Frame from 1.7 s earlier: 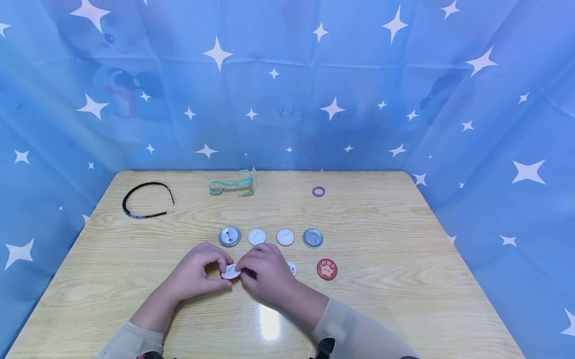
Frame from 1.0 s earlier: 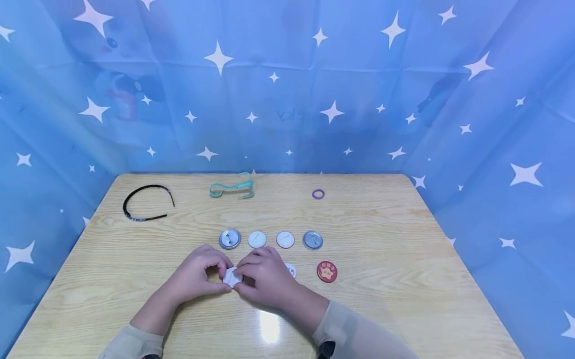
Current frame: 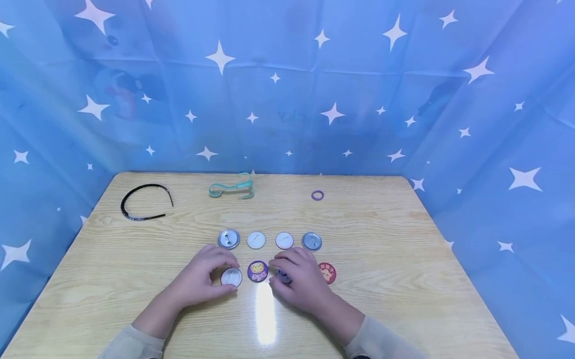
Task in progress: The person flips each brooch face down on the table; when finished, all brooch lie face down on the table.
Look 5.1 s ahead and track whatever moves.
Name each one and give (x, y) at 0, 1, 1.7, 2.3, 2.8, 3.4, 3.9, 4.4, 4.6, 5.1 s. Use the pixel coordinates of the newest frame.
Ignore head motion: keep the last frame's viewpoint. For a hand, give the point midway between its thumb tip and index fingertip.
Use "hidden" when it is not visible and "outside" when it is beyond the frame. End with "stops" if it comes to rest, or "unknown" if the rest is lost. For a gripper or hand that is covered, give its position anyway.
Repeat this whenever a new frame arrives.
left hand: (245, 279) (264, 279) stops
right hand: (278, 272) (270, 274) (266, 274) (270, 273) (270, 272) (271, 275) (269, 283) (270, 280) (281, 276) (305, 273)

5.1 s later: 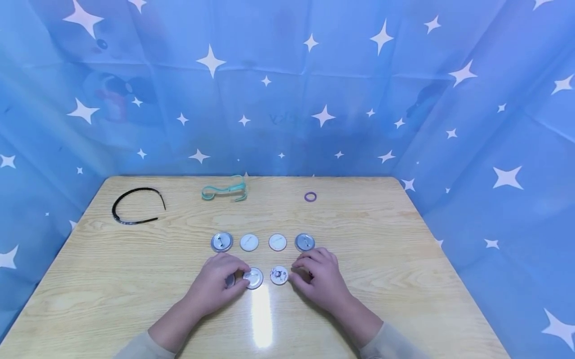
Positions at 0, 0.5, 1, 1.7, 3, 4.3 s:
left hand: (257, 278) (278, 278) (284, 276) (284, 275) (282, 278) (283, 282)

